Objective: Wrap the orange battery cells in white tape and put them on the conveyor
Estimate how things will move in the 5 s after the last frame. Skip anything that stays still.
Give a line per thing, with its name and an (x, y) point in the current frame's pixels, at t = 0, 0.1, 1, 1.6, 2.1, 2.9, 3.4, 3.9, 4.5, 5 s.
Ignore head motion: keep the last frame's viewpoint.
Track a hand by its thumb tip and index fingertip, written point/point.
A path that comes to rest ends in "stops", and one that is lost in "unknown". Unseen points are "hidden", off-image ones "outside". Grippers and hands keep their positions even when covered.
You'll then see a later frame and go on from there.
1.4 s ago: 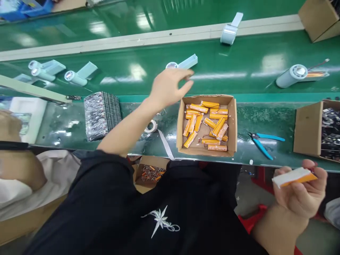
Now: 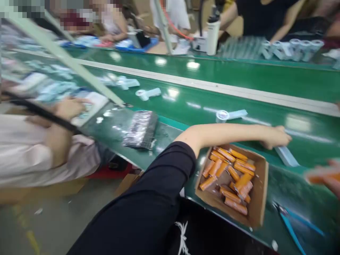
white tape roll: (178, 157) (178, 157) (178, 157) (174, 158) (171, 158) (171, 165) (172, 177) (188, 198) (205, 228) (204, 231)
orange battery cell: hidden (301, 155) (289, 154) (339, 188) stops
orange battery cell: (208, 183) (208, 183) (208, 183) (208, 183) (208, 183) (208, 183) (208, 183) (206, 184) (270, 208) outside
light blue fan housing: hidden hidden (286, 150) (313, 170) stops

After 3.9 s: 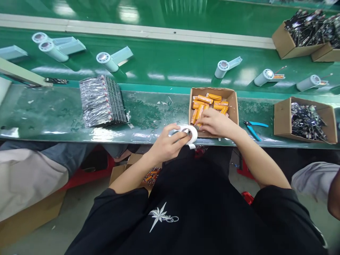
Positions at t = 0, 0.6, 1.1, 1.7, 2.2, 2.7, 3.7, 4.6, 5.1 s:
white tape roll: (189, 134) (205, 138) (204, 141) (177, 139) (153, 120) (158, 122) (175, 130) (206, 146) (217, 135)
orange battery cell: (199, 123) (245, 109) (251, 131) (201, 156) hidden hidden hidden hidden hidden
orange battery cell: hidden (217, 128) (217, 128) (217, 128) (217, 128) (217, 128) (223, 120) (219, 143) (242, 129)
left hand: (179, 141)/(192, 139) (194, 140)/(211, 142) (195, 142)/(207, 145) (176, 144)/(180, 145) (160, 130)/(158, 127) (162, 133)/(163, 126) (171, 136)/(180, 133) (194, 147)/(196, 156) (212, 139)/(214, 138)
right hand: (199, 127)/(197, 125) (241, 111)/(242, 100) (245, 136)/(254, 112) (215, 148)/(212, 150) (224, 135)/(220, 129) (214, 121)/(215, 117) (224, 122)/(224, 115) (211, 147)/(207, 138) (230, 134)/(247, 118)

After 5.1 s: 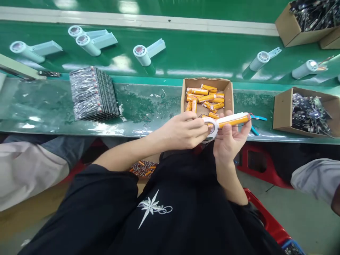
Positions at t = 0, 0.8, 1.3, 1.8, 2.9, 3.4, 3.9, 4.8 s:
white tape roll: (209, 129) (169, 119) (147, 114) (147, 114) (147, 114) (149, 116) (170, 117) (175, 129)
orange battery cell: (233, 120) (279, 143) (277, 152) (252, 76) hidden hidden (276, 78) (276, 78)
light blue fan housing: (263, 59) (263, 59) (273, 66) (233, 90) hidden hidden (269, 70) (269, 70)
left hand: (202, 132)/(206, 132) (218, 94)/(226, 85) (255, 77)/(258, 74) (234, 86)/(233, 86) unknown
right hand: (221, 126)/(240, 110) (275, 143)/(288, 136) (280, 151)/(285, 145) (250, 74)/(254, 67) (239, 77)/(246, 81) unknown

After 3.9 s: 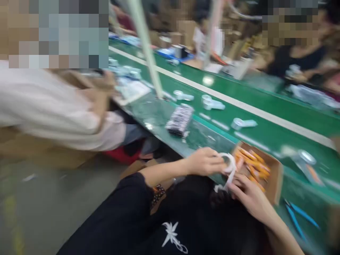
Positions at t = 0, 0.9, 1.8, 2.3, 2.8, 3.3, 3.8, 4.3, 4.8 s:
white tape roll: (227, 164) (217, 172) (225, 185) (230, 194) (237, 198) (247, 193) (239, 203) (200, 145) (196, 143)
orange battery cell: hidden (244, 163) (245, 214) (252, 228) (276, 211) (299, 203) (330, 211) outside outside
light blue fan housing: (243, 124) (243, 124) (243, 124) (243, 124) (243, 124) (243, 124) (243, 124) (243, 124) (280, 145)
left hand: (222, 176)/(223, 171) (214, 175)/(217, 176) unknown
right hand: (221, 177)/(223, 185) (237, 163)/(242, 160) (234, 213)/(222, 187) (241, 228)/(229, 208) (254, 203)/(254, 190) (287, 198)/(291, 191) (315, 207)/(320, 205) outside outside

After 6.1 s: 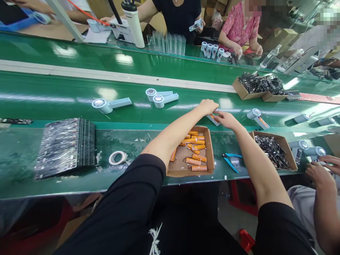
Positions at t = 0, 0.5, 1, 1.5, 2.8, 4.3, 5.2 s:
white tape roll: (118, 158) (118, 158) (119, 154) (132, 153) (176, 175) (192, 182) (129, 161)
orange battery cell: hidden (194, 160) (194, 160) hidden (210, 158) (199, 187) (259, 183)
light blue fan housing: (213, 117) (224, 116) (239, 114) stops
right hand: (211, 120)/(211, 117) (221, 114)/(221, 112) (216, 184)/(214, 185) (171, 183)/(165, 173) (206, 152)/(204, 143) (192, 198)/(192, 183) (250, 182)/(264, 176)

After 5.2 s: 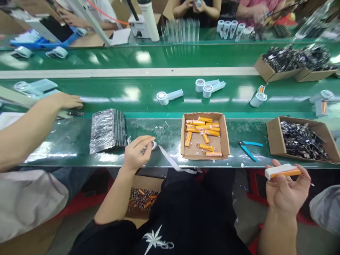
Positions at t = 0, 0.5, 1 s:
orange battery cell: (283, 171) (261, 132) (245, 102)

